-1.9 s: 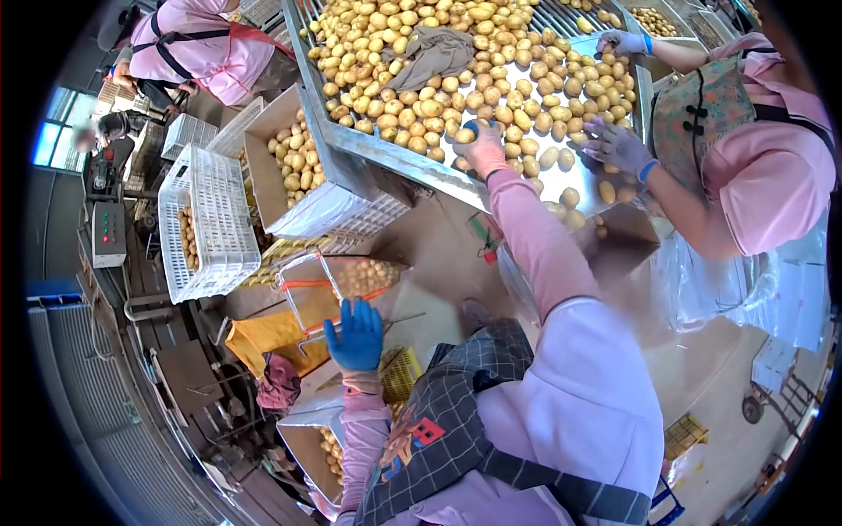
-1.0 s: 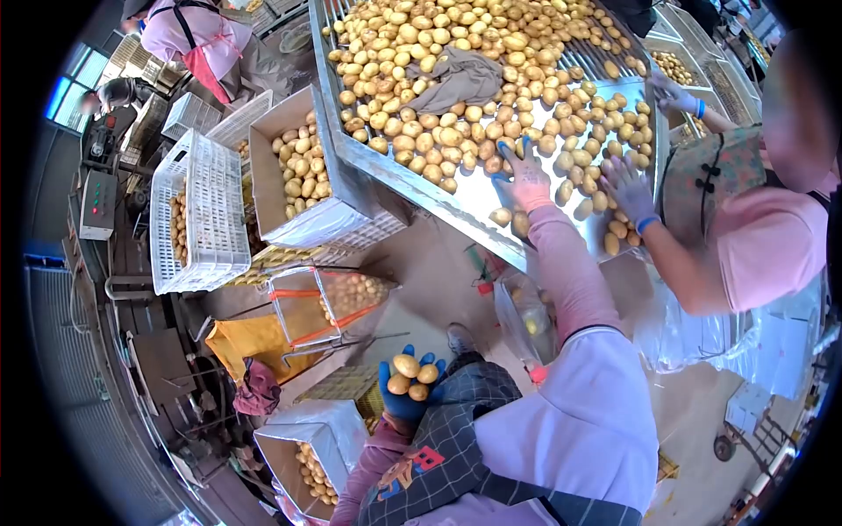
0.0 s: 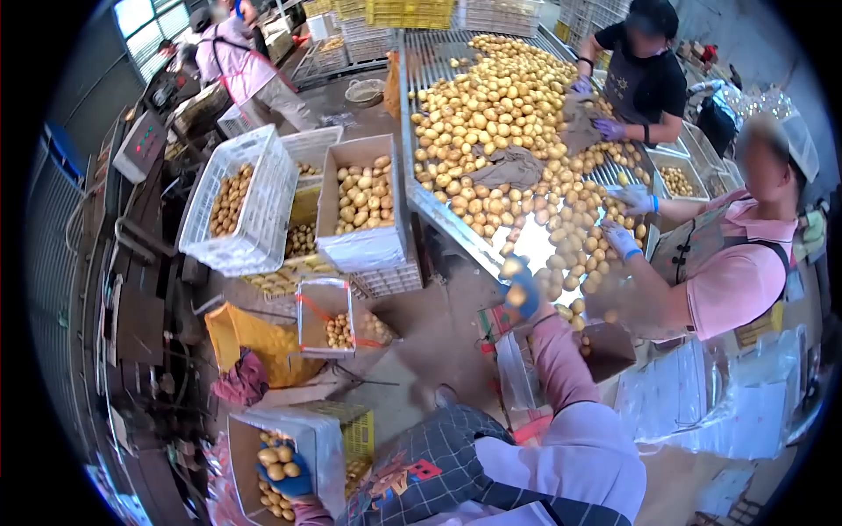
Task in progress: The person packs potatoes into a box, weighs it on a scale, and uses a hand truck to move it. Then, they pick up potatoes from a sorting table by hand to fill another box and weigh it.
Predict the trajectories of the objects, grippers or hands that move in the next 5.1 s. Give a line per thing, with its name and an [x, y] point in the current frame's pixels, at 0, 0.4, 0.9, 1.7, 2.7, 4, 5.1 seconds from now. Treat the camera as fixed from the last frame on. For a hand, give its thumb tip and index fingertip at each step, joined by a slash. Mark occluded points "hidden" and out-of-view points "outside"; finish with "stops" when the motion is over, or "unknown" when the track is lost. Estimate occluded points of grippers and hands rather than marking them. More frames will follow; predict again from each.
cardboard box of potatoes: [283, 471] [283, 471] [283, 471] [283, 471] [279, 471] outside outside
clear plastic box liner: [309, 441] [309, 441] [309, 441] [309, 441] [270, 473] outside outside
small handful of potatoes: [514, 280] [309, 512] [250, 521] hidden hidden hidden hidden
left hand: [261, 454]/[267, 438] [318, 511]/[315, 497] outside outside outside outside outside
right hand: [510, 281]/[505, 265] [313, 512]/[297, 504] [260, 525]/[239, 513] [224, 392]/[226, 395] [280, 425]/[284, 407] outside unknown

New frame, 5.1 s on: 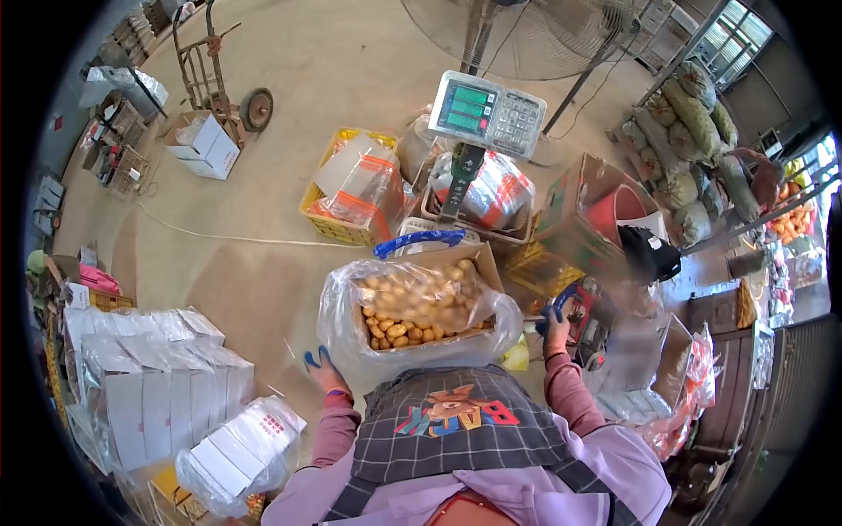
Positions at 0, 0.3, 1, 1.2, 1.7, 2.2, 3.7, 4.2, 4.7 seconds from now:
double handful of potatoes: hidden hidden [417, 341] [405, 336] [408, 469] [423, 501] [519, 464] outside outside
left hand: [324, 349]/[309, 349] [407, 339]/[404, 335] [401, 310]/[411, 312] [389, 313]/[395, 309] [391, 480]/[401, 462] outside [501, 505]/[509, 487] outside outside
right hand: [550, 308]/[546, 308] [474, 323]/[464, 320] [417, 309]/[413, 311] [408, 310]/[402, 313] [400, 466]/[398, 461] outside [509, 483]/[505, 468] outside outside

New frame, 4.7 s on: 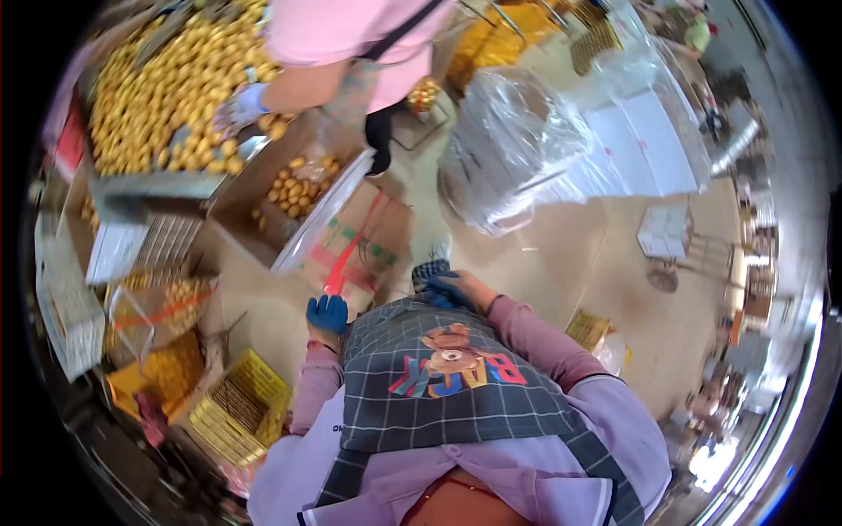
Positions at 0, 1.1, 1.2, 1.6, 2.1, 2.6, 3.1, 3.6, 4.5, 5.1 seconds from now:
white 10kg box with plastic liner: [513, 138] [523, 129] [510, 124] [467, 216] [359, 247] [352, 220] stops
empty white box with plastic liner: [493, 204] hidden hidden [496, 164] [494, 160] [491, 162] [491, 162] [491, 162] [494, 172] [499, 176]
thin pinkish strap: hidden hidden hidden [550, 201] [550, 201] [550, 201] [489, 171] [473, 177] [407, 161] [402, 145]
left hand: [322, 297]/[326, 293] [545, 102]/[541, 97] [541, 102]/[539, 95] [518, 247]/[512, 222] [421, 236]/[408, 243] [517, 167]/[502, 153] [507, 121]/[506, 134] [491, 128]/[489, 138] [447, 126]/[443, 125] [447, 125]/[444, 125]
right hand: [439, 275]/[433, 283] [536, 191]/[534, 200] [536, 192]/[533, 201] [539, 199]/[538, 206] [531, 193]/[531, 201] [554, 228]/[546, 232] [527, 128]/[519, 127] [493, 137]/[490, 142] [511, 112]/[511, 114] [512, 103]/[510, 111]

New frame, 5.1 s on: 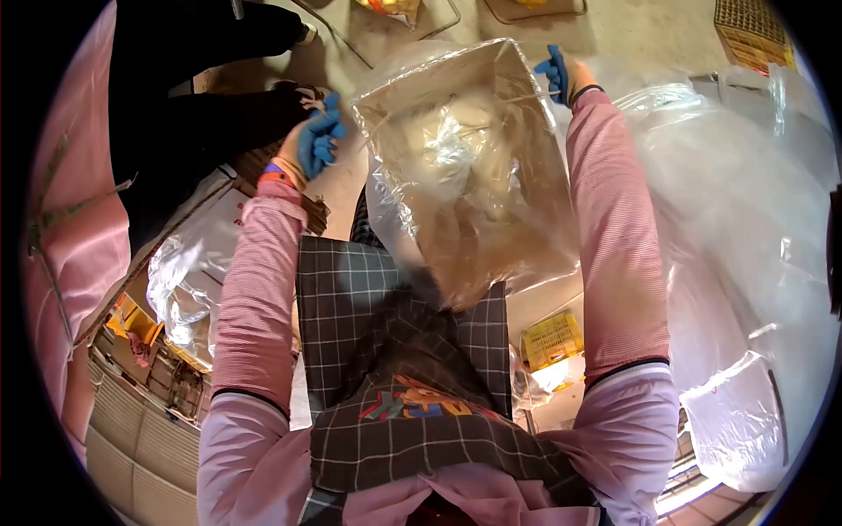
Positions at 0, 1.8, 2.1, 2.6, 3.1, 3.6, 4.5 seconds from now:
cardboard box of potatoes: [470, 422] [470, 422] [470, 422] [470, 422] [470, 422] [470, 422] [475, 442]
left hand: [332, 116]/[338, 106] [416, 300]/[419, 304] [489, 399]/[491, 385] [461, 437]/[471, 431] [459, 420]/[468, 419] [490, 461]/[491, 454] [497, 438]/[502, 426]
right hand: [549, 50]/[538, 68] [436, 415]/[439, 412] [466, 452]/[472, 453] [477, 433]/[476, 428] [463, 453]/[465, 453] [495, 419]/[497, 417] [464, 463]/[461, 458]

